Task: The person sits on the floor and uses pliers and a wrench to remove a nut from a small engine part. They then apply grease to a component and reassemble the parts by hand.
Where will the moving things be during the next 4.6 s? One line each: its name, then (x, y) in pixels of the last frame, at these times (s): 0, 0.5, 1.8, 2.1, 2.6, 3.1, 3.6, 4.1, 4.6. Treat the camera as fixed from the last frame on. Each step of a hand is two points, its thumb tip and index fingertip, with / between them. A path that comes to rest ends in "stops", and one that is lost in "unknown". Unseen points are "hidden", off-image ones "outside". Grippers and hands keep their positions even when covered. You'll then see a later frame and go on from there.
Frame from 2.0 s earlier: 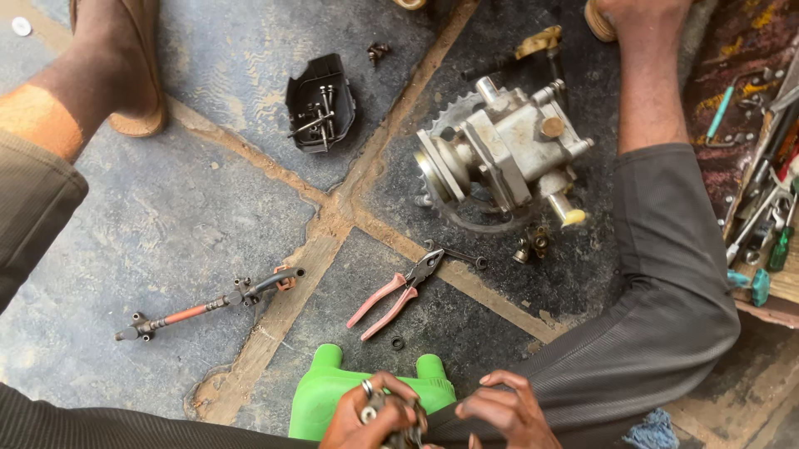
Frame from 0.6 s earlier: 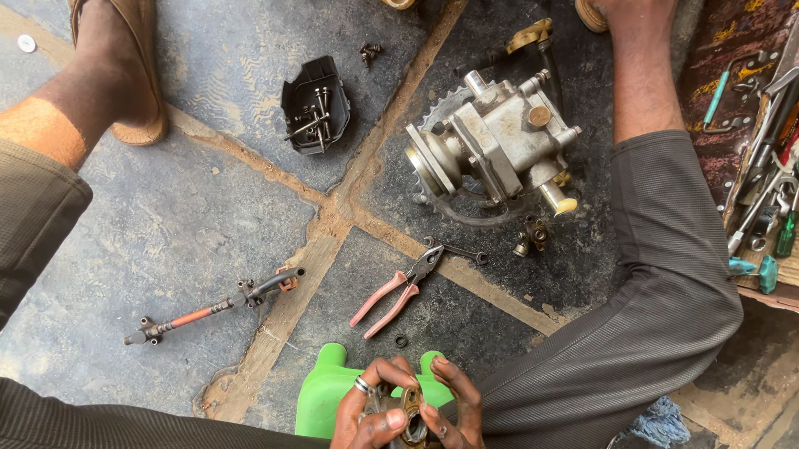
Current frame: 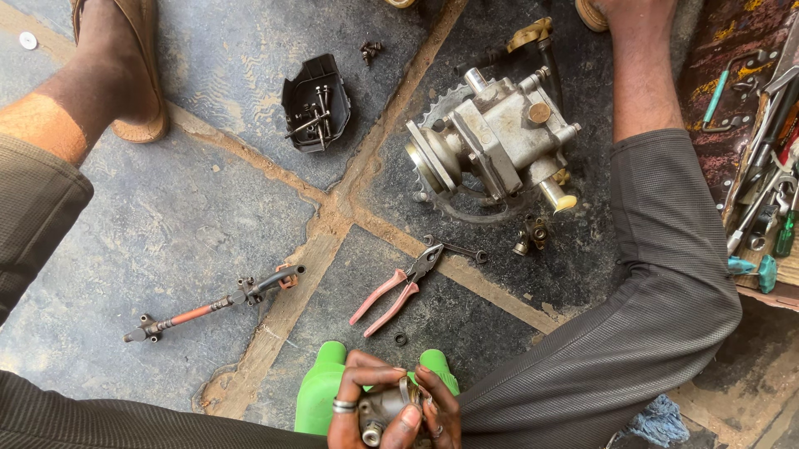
left hand: (410, 401)/(397, 376) (412, 401)/(397, 376) (426, 412)/(420, 388) (404, 393)/(397, 370) (415, 387)/(410, 373) (404, 386)/(401, 371) (397, 383)/(395, 368) (417, 411)/(407, 388) (415, 413)/(404, 390)
right hand: (420, 420)/(423, 399) (445, 400)/(424, 378) (428, 428)/(431, 429) (472, 389)/(456, 347) (485, 433)/(435, 383) (442, 410)/(418, 365) (455, 408)/(443, 404) (481, 396)/(449, 390) (429, 432)/(440, 406)

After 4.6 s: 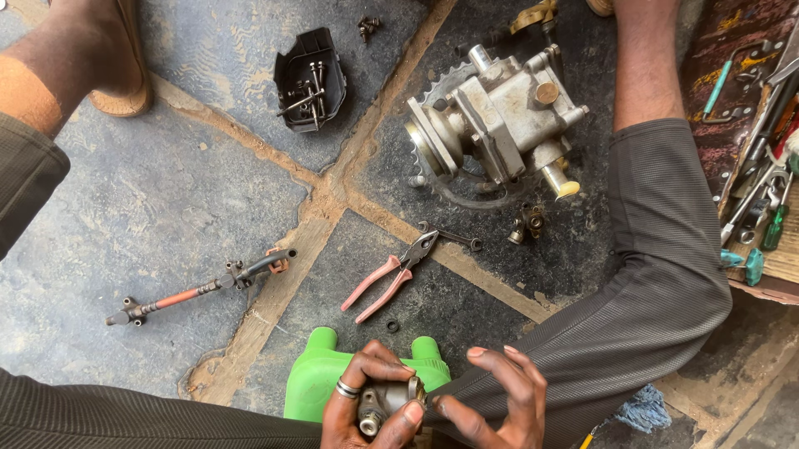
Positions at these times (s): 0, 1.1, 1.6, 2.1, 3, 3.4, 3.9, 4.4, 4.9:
small metal cylinder part with flange: (388, 403) (389, 399) (388, 398) (375, 399) (385, 380) (378, 368) (395, 386) (387, 393) (334, 369)
silver pump housing with gear and pulley: (498, 117) (498, 117) (498, 117) (498, 117) (516, 140) (479, 133) stops
left hand: (417, 403)/(405, 380) (416, 391)/(402, 375) (416, 390)/(398, 375) (403, 392)/(389, 373) (381, 382)/(392, 355) (384, 385)/(390, 337) (394, 400)/(401, 361) (414, 401)/(407, 373) (352, 360)/(351, 341)
right hand: (430, 422)/(441, 396) (424, 411)/(423, 386) (428, 405)/(427, 384) (411, 418)/(433, 366) (511, 204)/(517, 192) (486, 342)/(506, 306) (498, 352)/(465, 348) (461, 378)/(462, 343) (488, 338)/(523, 302)

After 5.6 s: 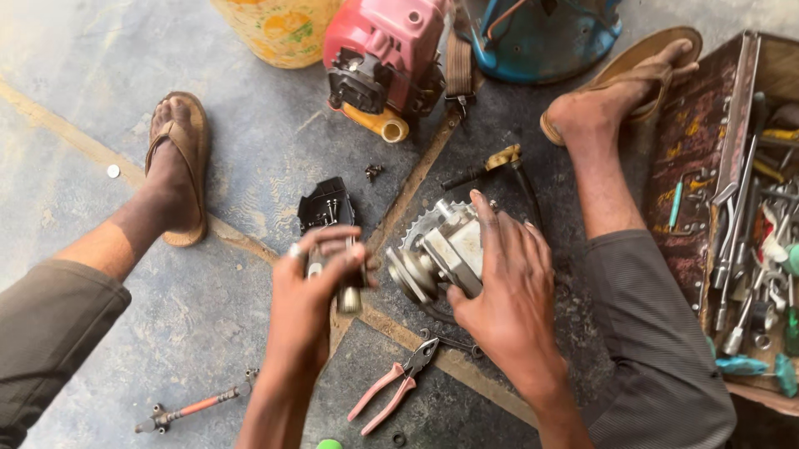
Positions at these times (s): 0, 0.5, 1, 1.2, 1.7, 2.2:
small metal cylinder part with flange: (340, 268) (394, 213) (396, 217) (398, 219) (394, 225) (389, 228)
silver pump housing with gear and pulley: (457, 253) (457, 251) (450, 260) (449, 263) stops
left hand: (361, 253)/(358, 236) (414, 204)/(420, 197) (414, 213)/(420, 207) (415, 214)/(421, 208) (412, 219)/(415, 212) (407, 221)/(412, 216)
right hand: (454, 288)/(483, 190) (459, 292)/(479, 198) (460, 302)/(461, 213) (459, 305)/(449, 219) (462, 305)/(451, 221) (461, 304)/(441, 223)

